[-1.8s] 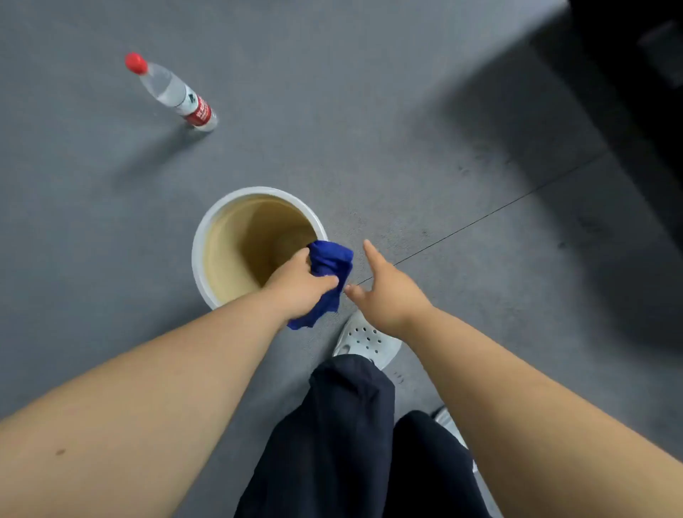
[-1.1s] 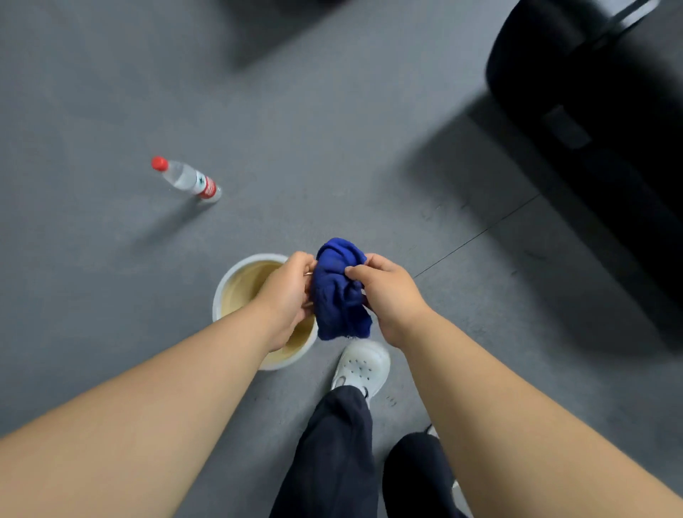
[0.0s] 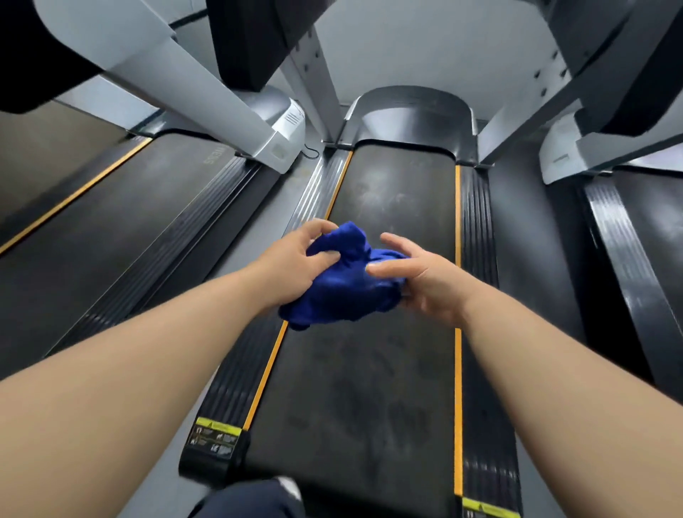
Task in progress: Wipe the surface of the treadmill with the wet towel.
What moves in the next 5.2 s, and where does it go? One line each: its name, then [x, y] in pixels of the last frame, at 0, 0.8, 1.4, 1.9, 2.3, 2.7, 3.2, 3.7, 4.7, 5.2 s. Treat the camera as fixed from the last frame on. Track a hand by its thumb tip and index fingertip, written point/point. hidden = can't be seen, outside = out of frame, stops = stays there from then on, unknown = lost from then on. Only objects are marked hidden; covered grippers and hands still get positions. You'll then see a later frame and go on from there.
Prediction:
blue towel: [344, 280] [395, 89] [435, 42] [410, 53] [396, 110] [388, 135] [370, 146] [363, 146] [371, 146] [365, 148]
left hand: [336, 252]/[346, 237] [375, 73]/[373, 87] [426, 27]/[424, 29] [387, 47]/[386, 57] [369, 109]/[371, 111] [359, 145]/[355, 141] [347, 166]/[347, 153] stops
right hand: [368, 273]/[365, 246] [418, 86]/[420, 90] [441, 40]/[437, 42] [416, 54]/[412, 48] [397, 104]/[395, 104] [387, 133]/[387, 132] [365, 149]/[367, 146] [365, 148]/[362, 146] [373, 150]/[371, 148] [369, 151]/[365, 151]

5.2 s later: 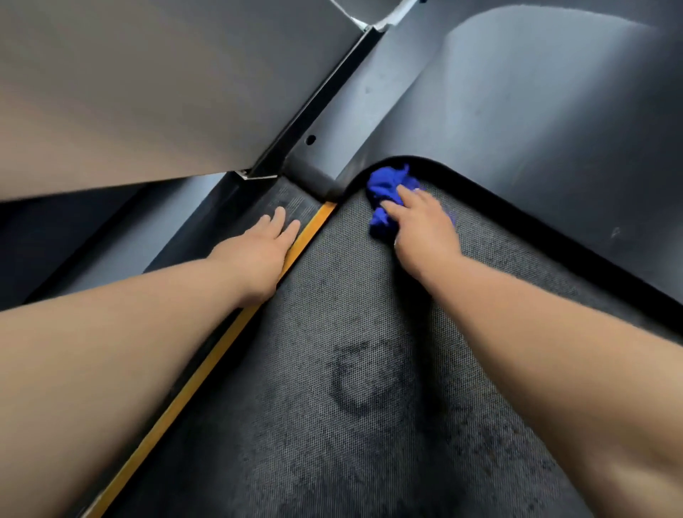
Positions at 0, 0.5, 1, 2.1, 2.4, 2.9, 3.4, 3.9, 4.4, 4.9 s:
blue towel: [392, 197] [422, 195] [463, 219] [416, 304] [432, 315] [464, 308] [483, 320] [480, 298] [450, 197] [508, 231]
left hand: [270, 264]/[297, 211] [268, 259]/[300, 211] [276, 257]/[307, 213] [353, 281]/[376, 249] [455, 378]/[458, 325] [467, 346]/[469, 330] [471, 356]/[496, 322] [457, 301]/[470, 294] [447, 216]/[455, 205] [488, 246]/[496, 235]
right hand: [402, 220]/[391, 205] [430, 219]/[418, 203] [457, 246]/[451, 230] [410, 346]/[408, 309] [498, 392]/[497, 342] [520, 383]/[545, 340] [525, 376]/[559, 346] [525, 380]/[561, 353] [538, 360]/[575, 337] [531, 357]/[570, 337]

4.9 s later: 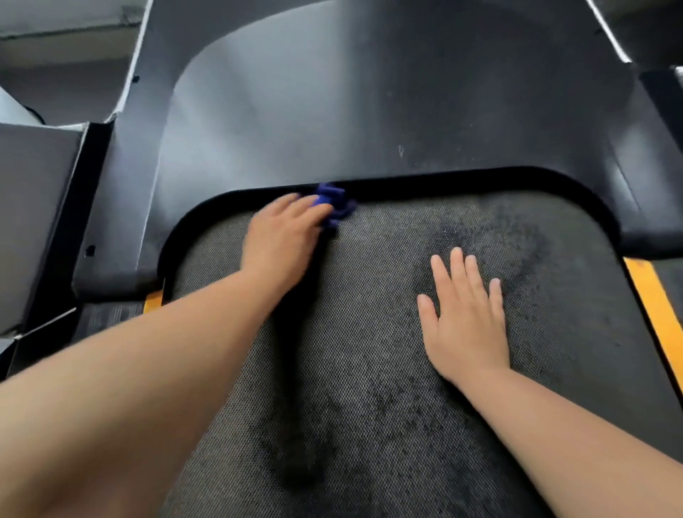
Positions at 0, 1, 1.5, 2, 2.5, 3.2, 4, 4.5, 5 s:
blue towel: [329, 205] [438, 213] [444, 212] [457, 213] [495, 217] [576, 235] [480, 268] [489, 293] [401, 297]
left hand: [322, 228]/[326, 215] [337, 221]/[347, 179] [358, 267]/[339, 212] [362, 282]/[340, 214] [362, 282]/[340, 214] [362, 282]/[356, 232] [355, 304]/[354, 239] [352, 307]/[353, 250] [339, 309]/[340, 252]
right hand: [422, 292]/[438, 252] [435, 240]/[426, 224] [447, 235]/[433, 204] [465, 248]/[446, 211] [504, 250]/[496, 225] [572, 262]/[574, 245] [484, 285]/[472, 273] [502, 304]/[489, 295] [413, 328]/[389, 299]

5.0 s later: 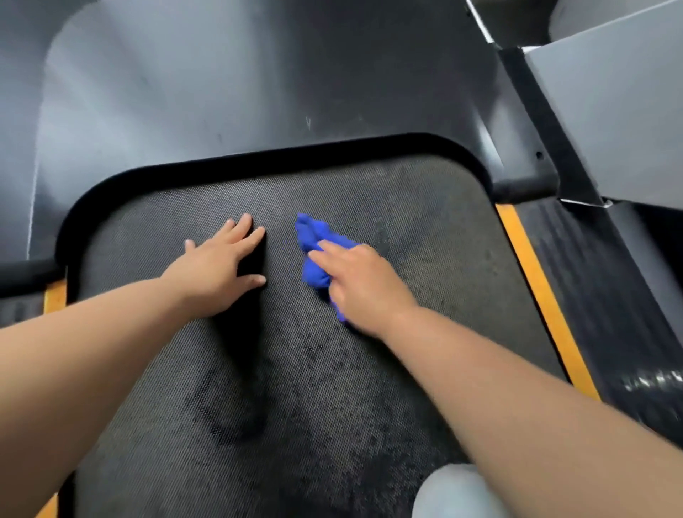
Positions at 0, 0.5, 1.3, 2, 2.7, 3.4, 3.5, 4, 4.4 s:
blue towel: [322, 256] [289, 283] [426, 245] [397, 294] [407, 263] [391, 207] [397, 233] [404, 248] [389, 208]
left hand: [266, 276]/[262, 223] [248, 298]/[247, 242] [255, 333]/[249, 253] [344, 337]/[336, 240] [357, 317]/[330, 232] stops
right hand: [335, 282]/[312, 261] [300, 326]/[281, 299] [420, 282]/[414, 269] [399, 334]/[378, 311] [395, 289]/[381, 252] [392, 234]/[380, 199] [397, 265]/[383, 227] [406, 283]/[388, 246] [383, 234]/[378, 217]

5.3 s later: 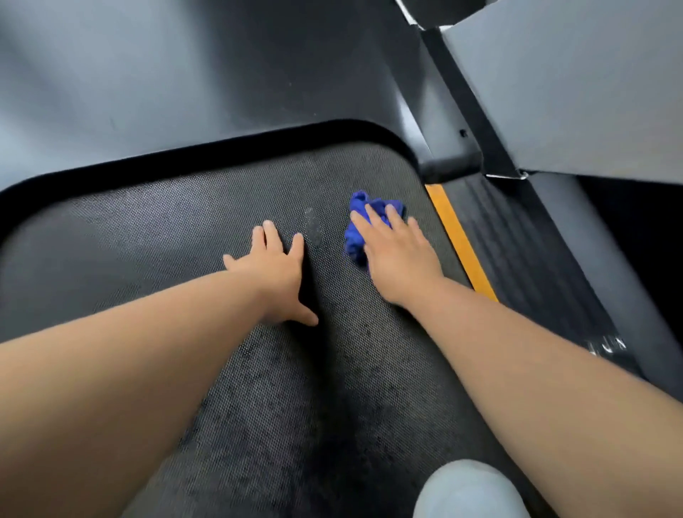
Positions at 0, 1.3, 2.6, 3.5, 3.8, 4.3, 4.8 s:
blue towel: [369, 222] [437, 300] [431, 322] [438, 322] [415, 315] [371, 369] [382, 389]
left hand: [321, 320]/[296, 229] [338, 310]/[317, 220] [371, 342]/[350, 260] [429, 347]/[432, 348] [409, 343]/[422, 338] [370, 405]/[377, 399] [374, 422]/[378, 420]
right hand: [371, 247]/[358, 207] [427, 321]/[436, 277] [478, 306]/[426, 268] [484, 262]/[467, 233] [464, 265]/[444, 236] [421, 287]/[404, 252] [407, 289]/[397, 253]

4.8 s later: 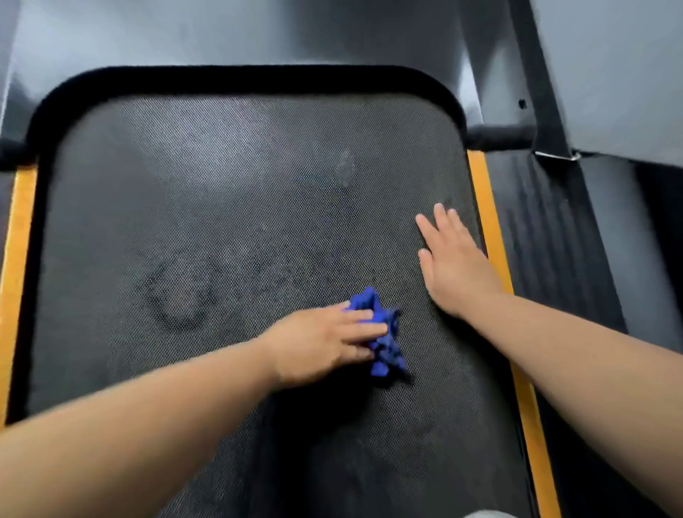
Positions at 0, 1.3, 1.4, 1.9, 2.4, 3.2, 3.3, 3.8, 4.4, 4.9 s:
blue towel: [375, 330] [288, 332] [296, 234] [278, 217] [228, 219] [193, 284] [213, 197] [177, 213] [147, 239] [126, 249]
left hand: [359, 354]/[364, 357] [185, 361]/[139, 319] [187, 361]/[141, 318] [183, 362]/[135, 318] [176, 388]/[113, 312] [177, 389]/[112, 313] [178, 390]/[113, 314] [145, 393]/[56, 330] [98, 423]/[21, 380] [99, 422]/[14, 368]
right hand: [423, 248]/[422, 211] [313, 331]/[287, 313] [320, 241]/[302, 217] [300, 230]/[279, 199] [229, 229]/[233, 212] [218, 284]/[192, 271] [229, 209]/[214, 187] [193, 220]/[176, 204] [172, 251]/[158, 236] [146, 262]/[119, 238]

